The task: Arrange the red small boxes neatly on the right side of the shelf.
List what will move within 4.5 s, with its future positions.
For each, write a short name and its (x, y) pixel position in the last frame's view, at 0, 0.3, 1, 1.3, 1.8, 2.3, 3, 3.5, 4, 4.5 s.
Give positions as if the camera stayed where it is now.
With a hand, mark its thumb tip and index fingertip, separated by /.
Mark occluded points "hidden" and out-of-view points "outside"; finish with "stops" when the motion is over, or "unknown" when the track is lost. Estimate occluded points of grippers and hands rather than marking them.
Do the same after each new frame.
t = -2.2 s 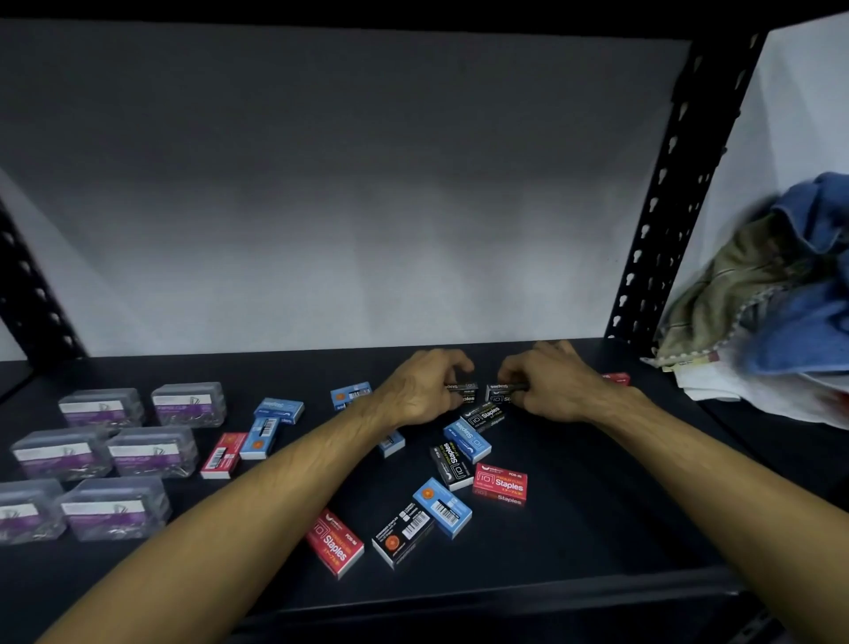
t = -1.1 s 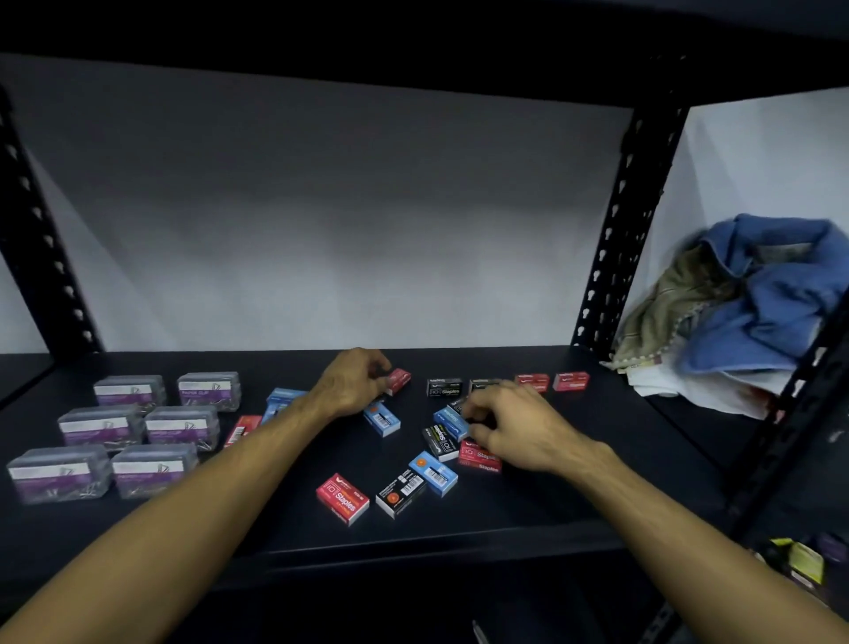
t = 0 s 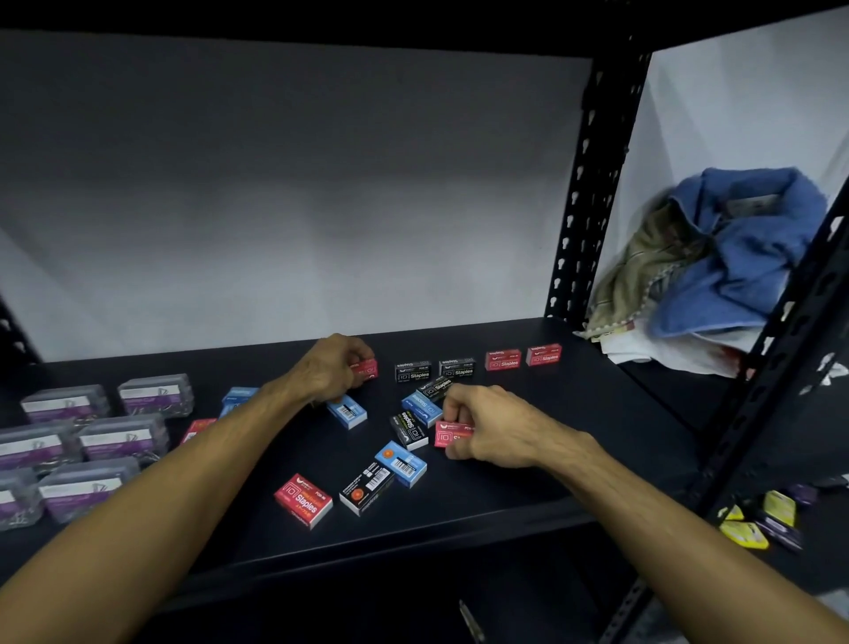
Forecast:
red staple box: (363, 369) (361, 373) (360, 365) (354, 380) (416, 369) (498, 379) (518, 378) (520, 377) (513, 379) (513, 379)
red staple box: (454, 433) (457, 438) (459, 439) (457, 440) (487, 416) (551, 379) (558, 372) stops
left hand: (357, 380)/(369, 357) (346, 382)/(368, 359) (352, 373)/(365, 351) (355, 380)/(366, 366) (417, 372)/(430, 352) (497, 382)/(502, 368) (514, 377)/(524, 373) (521, 376)/(526, 364) (494, 359)/(491, 345) (382, 372)/(384, 365)
right hand: (442, 454)/(447, 424) (464, 453)/(448, 430) (459, 448)/(449, 436) (460, 447)/(447, 437) (492, 420)/(477, 415) (571, 380)/(548, 380) (572, 371)/(550, 374) (573, 372)/(551, 370) (560, 350)/(550, 331) (461, 365)/(456, 356)

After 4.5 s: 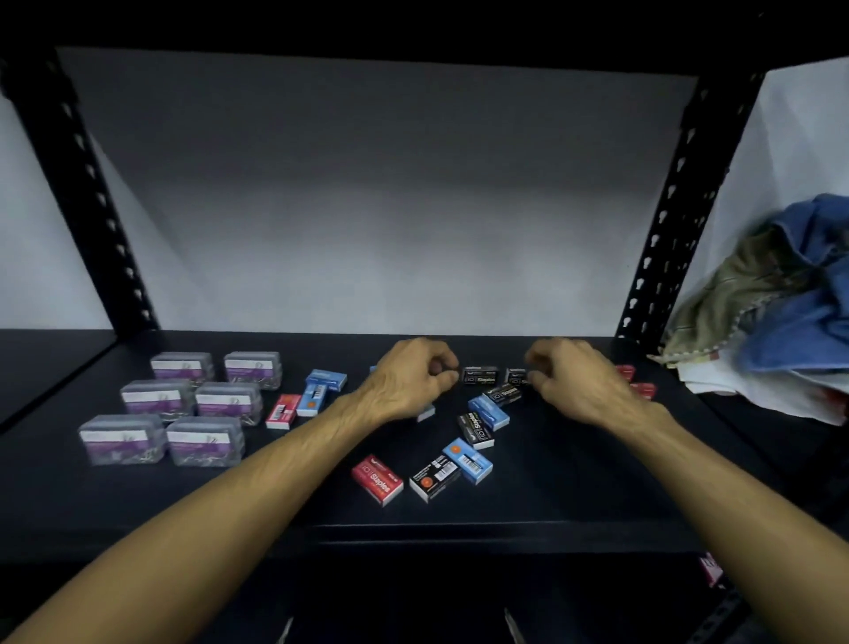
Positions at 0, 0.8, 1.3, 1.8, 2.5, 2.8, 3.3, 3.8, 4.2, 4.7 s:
red staple box: (283, 410) hidden hidden (309, 409) (331, 425) (335, 421) (327, 425) (327, 426) (330, 427) (343, 410)
red staple box: (377, 479) (364, 471) (361, 465) (362, 462) (383, 441) (385, 437) (389, 432) (393, 432) stops
left hand: (455, 371)/(456, 365) (306, 401)/(324, 383) (312, 410)/(320, 372) (316, 416)/(319, 382) (356, 434)/(354, 403) (361, 433)/(347, 415) (343, 440)/(344, 411) (321, 440)/(352, 405) (333, 437)/(357, 403) (351, 424)/(357, 402)
right hand: (532, 373)/(526, 364) (342, 484)/(349, 454) (342, 471)/(342, 443) (341, 470)/(345, 432) (366, 453)/(377, 425) (366, 453)/(376, 418) (380, 443)/(376, 425) (396, 439)/(384, 428) (398, 438)/(387, 425) (407, 434)/(395, 424)

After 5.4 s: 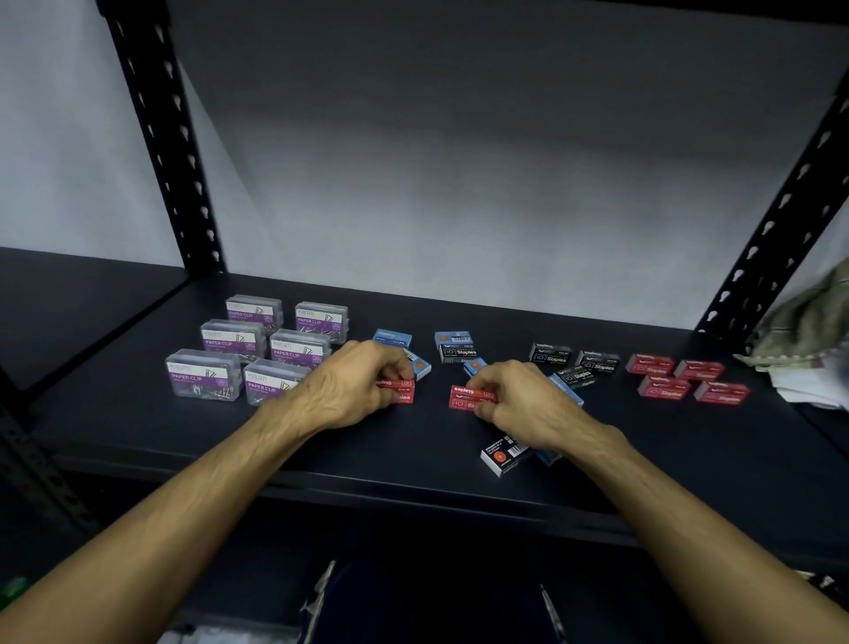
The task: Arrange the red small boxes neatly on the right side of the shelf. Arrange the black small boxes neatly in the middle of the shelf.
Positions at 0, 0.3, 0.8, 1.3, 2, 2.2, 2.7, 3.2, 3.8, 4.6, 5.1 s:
red staple box: (397, 390) (413, 384) (544, 374) (664, 409) (686, 412) stops
red staple box: (471, 398) (482, 387) (618, 392) (739, 424) (748, 420) stops
blue staple box: (475, 368) (475, 368) (475, 368) (475, 368) (475, 368) (475, 368) (475, 368) (475, 368) (475, 368) (491, 374) (498, 378)
left hand: (394, 394)/(410, 378) (403, 387)/(426, 367) (549, 383)/(561, 367) (655, 406)/(669, 389) (679, 409)/(692, 390) (683, 408)/(693, 386) (630, 380)/(633, 359) (491, 350)/(493, 336) (454, 328)/(459, 319) (448, 344)/(462, 331) (443, 346)/(450, 337)
right hand: (474, 403)/(462, 394) (486, 393)/(473, 381) (624, 396)/(608, 386) (760, 432)/(733, 421) (775, 429)/(743, 425) (769, 430)/(735, 410) (751, 393)/(740, 373) (598, 367)/(592, 360) (501, 364)/(502, 359) (497, 364)/(492, 358) (502, 379)/(491, 352)

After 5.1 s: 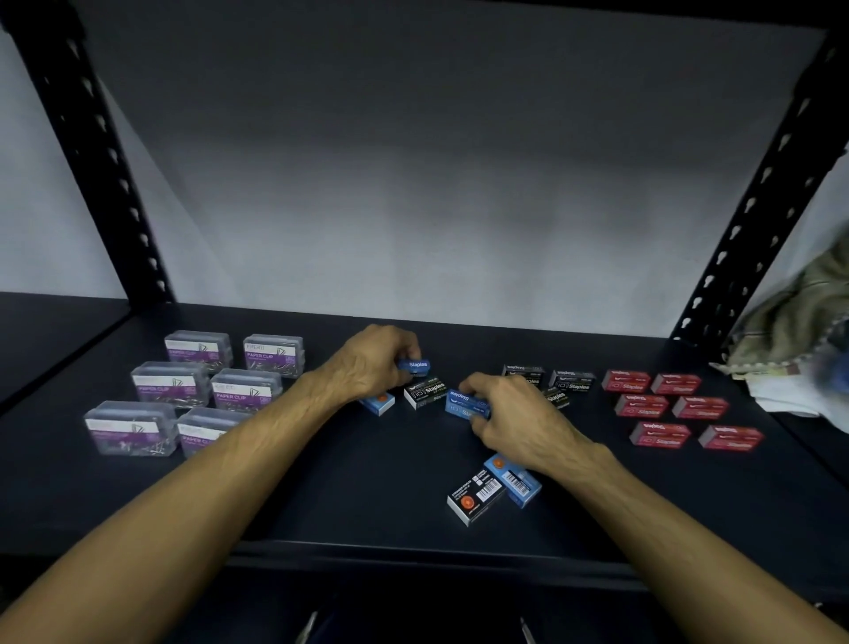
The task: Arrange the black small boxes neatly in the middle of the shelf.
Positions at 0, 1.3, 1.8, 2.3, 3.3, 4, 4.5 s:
blue staple box: (413, 367) (404, 364) (394, 355) (397, 360) hidden (388, 357) (388, 357)
blue staple box: (467, 406) (471, 379) (444, 364) (441, 362) (448, 365) stops
black staple box: (426, 392) (426, 392) (426, 392) (426, 392) (426, 392) (442, 403) (440, 410)
left hand: (408, 374)/(415, 363) (401, 368)/(411, 359) (388, 357)/(398, 349) (392, 362)/(403, 352) (425, 350)/(427, 342) (441, 417)/(442, 392) (434, 429)/(444, 400)
right hand: (470, 409)/(458, 379) (478, 382)/(464, 366) (458, 368)/(442, 355) (456, 366)/(438, 353) (473, 368)/(468, 360) (513, 438)/(516, 427) (506, 449)/(509, 426)

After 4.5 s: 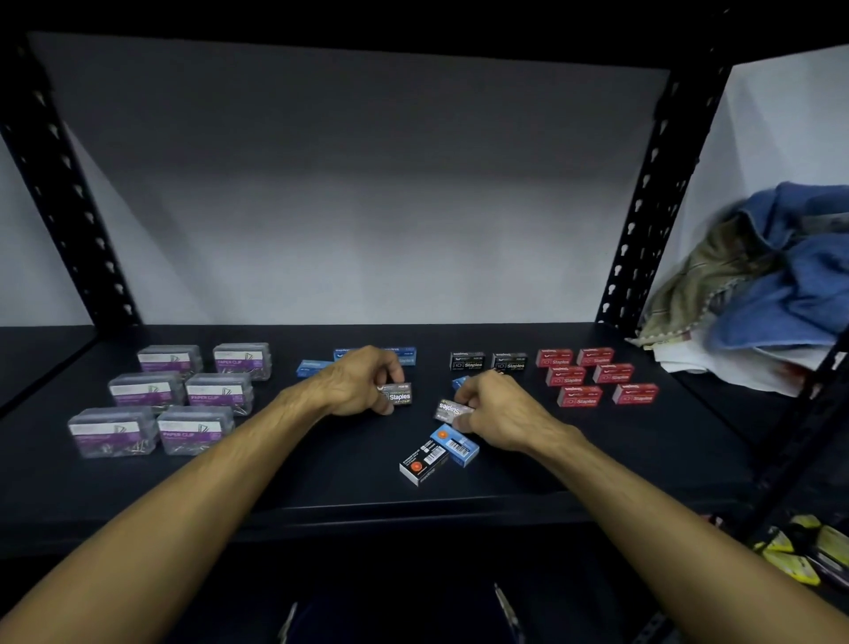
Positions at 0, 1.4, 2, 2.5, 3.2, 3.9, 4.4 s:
black staple box: (395, 393) (403, 394) (416, 392) (442, 372) (466, 362) (470, 379) (473, 375)
black staple box: (452, 413) (471, 399) (477, 412) (508, 379) (520, 363) (512, 379) (509, 375)
left hand: (391, 410)/(398, 385) (405, 397)/(410, 390) (415, 394)/(423, 389) (436, 374)/(447, 368) (461, 360)/(466, 352) (465, 377)/(471, 370) (468, 372)/(473, 366)
right hand: (452, 419)/(455, 401) (463, 410)/(469, 407) (482, 418)/(477, 408) (517, 384)/(509, 374) (532, 359)/(519, 349) (522, 380)/(507, 364) (520, 369)/(505, 356)

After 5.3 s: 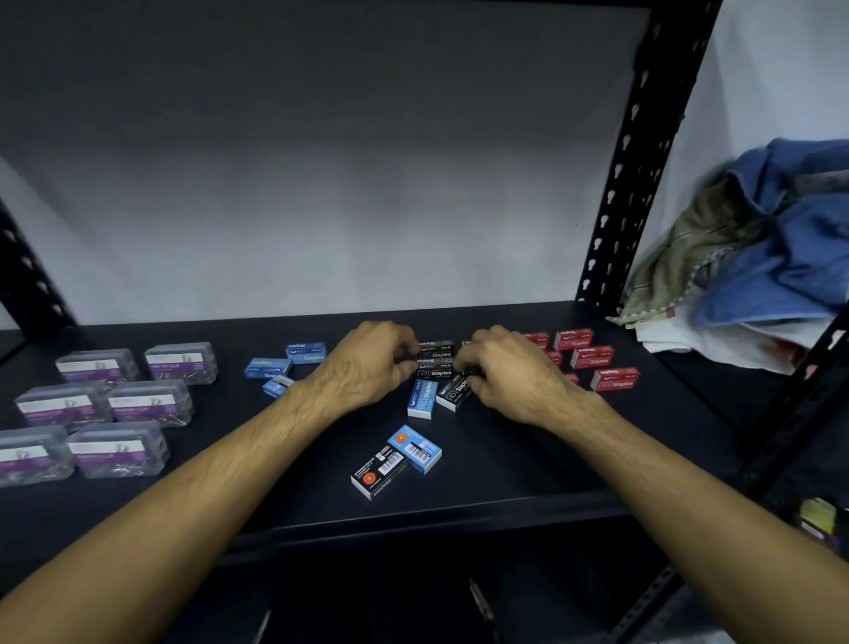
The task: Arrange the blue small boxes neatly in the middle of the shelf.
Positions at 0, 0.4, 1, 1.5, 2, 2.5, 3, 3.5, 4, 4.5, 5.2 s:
blue staple box: (423, 398) (422, 391) (420, 394) (394, 398) (373, 398) (358, 398) (305, 361) (300, 360) (301, 371) (300, 372) (293, 371)
blue staple box: (415, 449) (410, 446) (422, 444) (425, 440) (433, 427) (425, 419) (374, 377) (367, 368) (361, 368) (358, 367) hidden
left hand: (416, 363)/(417, 351) (429, 390)/(421, 386) (427, 398)/(426, 374) (397, 412)/(403, 396) (367, 409)/(384, 392) (366, 402)/(371, 390) (308, 365)/(319, 349) (303, 361)/(317, 344) (299, 374)/(310, 363) (298, 373)/(309, 364) (269, 363)/(278, 341)
right hand: (465, 374)/(451, 362) (407, 454)/(417, 433) (421, 464)/(425, 435) (432, 445)/(430, 435) (443, 430)/(432, 424) (426, 424)/(424, 421) (374, 377)/(370, 368) (373, 363)/(361, 347) (366, 362)/(358, 349) (361, 362)/(353, 346) (306, 369)/(307, 356)

